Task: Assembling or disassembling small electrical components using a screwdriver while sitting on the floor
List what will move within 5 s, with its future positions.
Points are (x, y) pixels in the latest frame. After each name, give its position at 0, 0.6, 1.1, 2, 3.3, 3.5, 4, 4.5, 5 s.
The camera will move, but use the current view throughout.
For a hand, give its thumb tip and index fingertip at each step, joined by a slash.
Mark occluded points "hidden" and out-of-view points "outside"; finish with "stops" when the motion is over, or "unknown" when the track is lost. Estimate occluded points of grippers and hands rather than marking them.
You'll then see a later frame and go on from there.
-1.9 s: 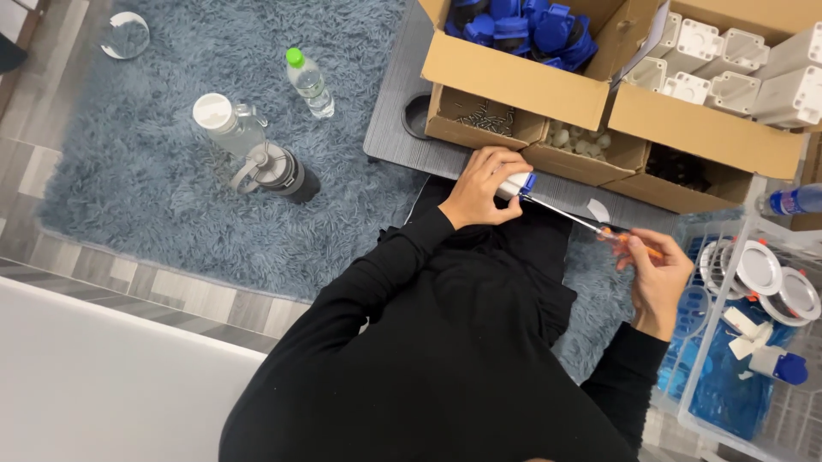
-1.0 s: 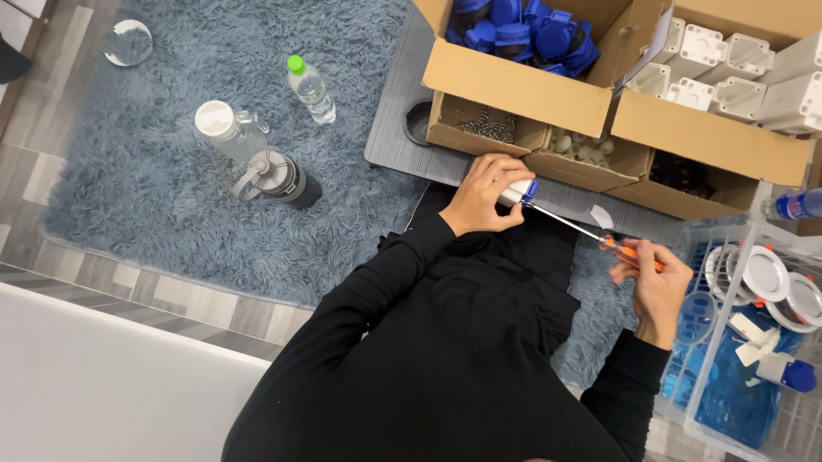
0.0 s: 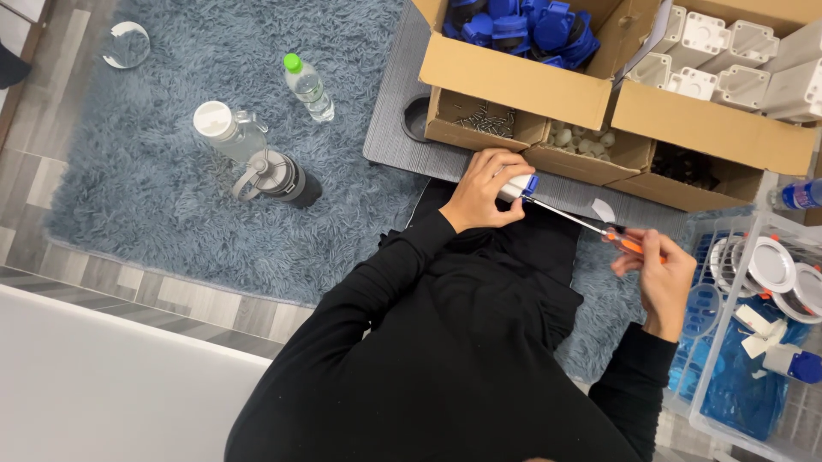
orange-handled screwdriver: (597, 230) (597, 231) (600, 232) (609, 230) (619, 222) (618, 225) (612, 230) (603, 232) (603, 230)
left hand: (519, 198)/(530, 171) (519, 197)/(531, 171) (519, 197)/(531, 171) (535, 194)/(541, 187) (524, 204)/(535, 169) (519, 202)/(530, 173) (505, 200)/(531, 187) (507, 192)/(531, 182) (528, 204)/(530, 187)
right hand: (644, 233)/(629, 234) (643, 234)/(632, 236) (639, 235)/(631, 232) (642, 250)/(653, 244) (664, 248)/(670, 239) (665, 249)/(670, 241) (660, 252)/(664, 247) (651, 245)/(653, 242) (655, 238)/(643, 239)

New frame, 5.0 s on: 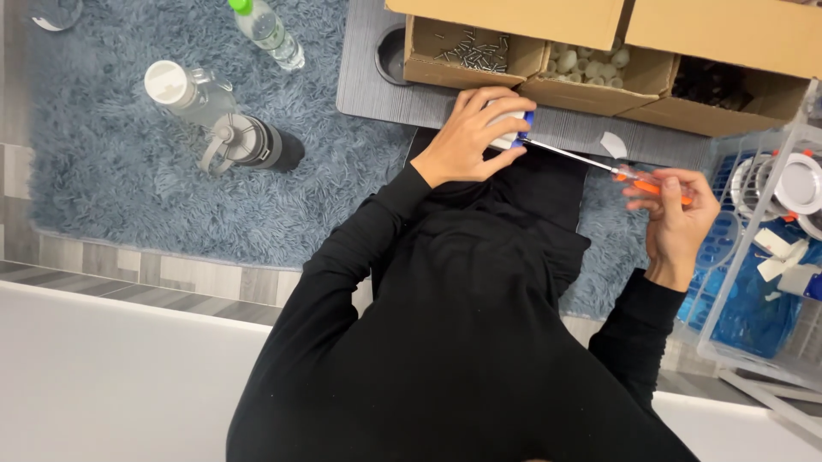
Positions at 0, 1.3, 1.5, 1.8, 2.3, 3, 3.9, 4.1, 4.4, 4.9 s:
right hand: (669, 174)/(655, 176) (630, 193)/(646, 176) (647, 172)/(629, 178) (636, 185)/(648, 173) (648, 175)/(650, 173) (642, 180)/(644, 175) (643, 182)/(641, 171) (647, 176)/(638, 173) (639, 190)/(651, 173) (636, 188)/(644, 177)

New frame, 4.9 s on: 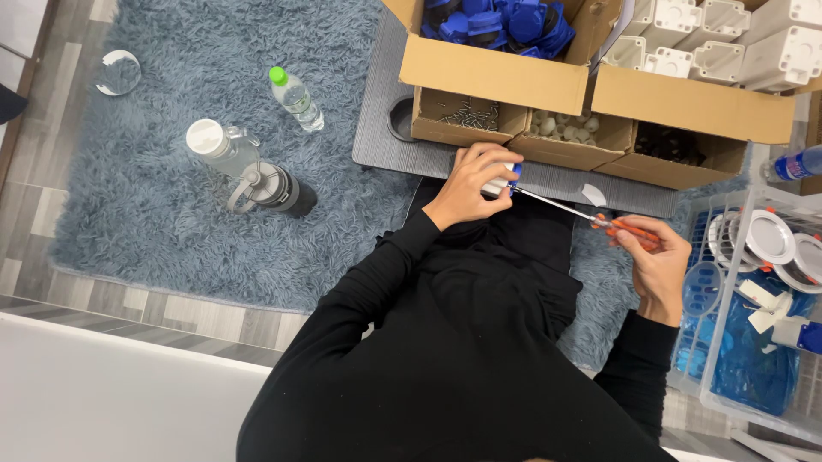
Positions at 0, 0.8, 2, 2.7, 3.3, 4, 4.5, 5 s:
orange-handled screwdriver: (590, 217) (587, 214) (591, 217) (602, 218) (606, 214) (600, 211) (600, 216) (596, 218)
left hand: (507, 190)/(513, 182) (507, 190)/(513, 182) (510, 188)/(514, 181) (523, 189)/(523, 183) (484, 126)/(487, 118) (511, 193)/(519, 162) (506, 196)/(517, 173) (514, 189)/(515, 181)
right hand: (618, 232)/(624, 222) (613, 238)/(624, 227) (627, 230)/(626, 222) (637, 235)/(642, 229) (643, 233)/(648, 226) (637, 232)/(642, 221) (648, 230)/(644, 224) (644, 230)/(641, 225)

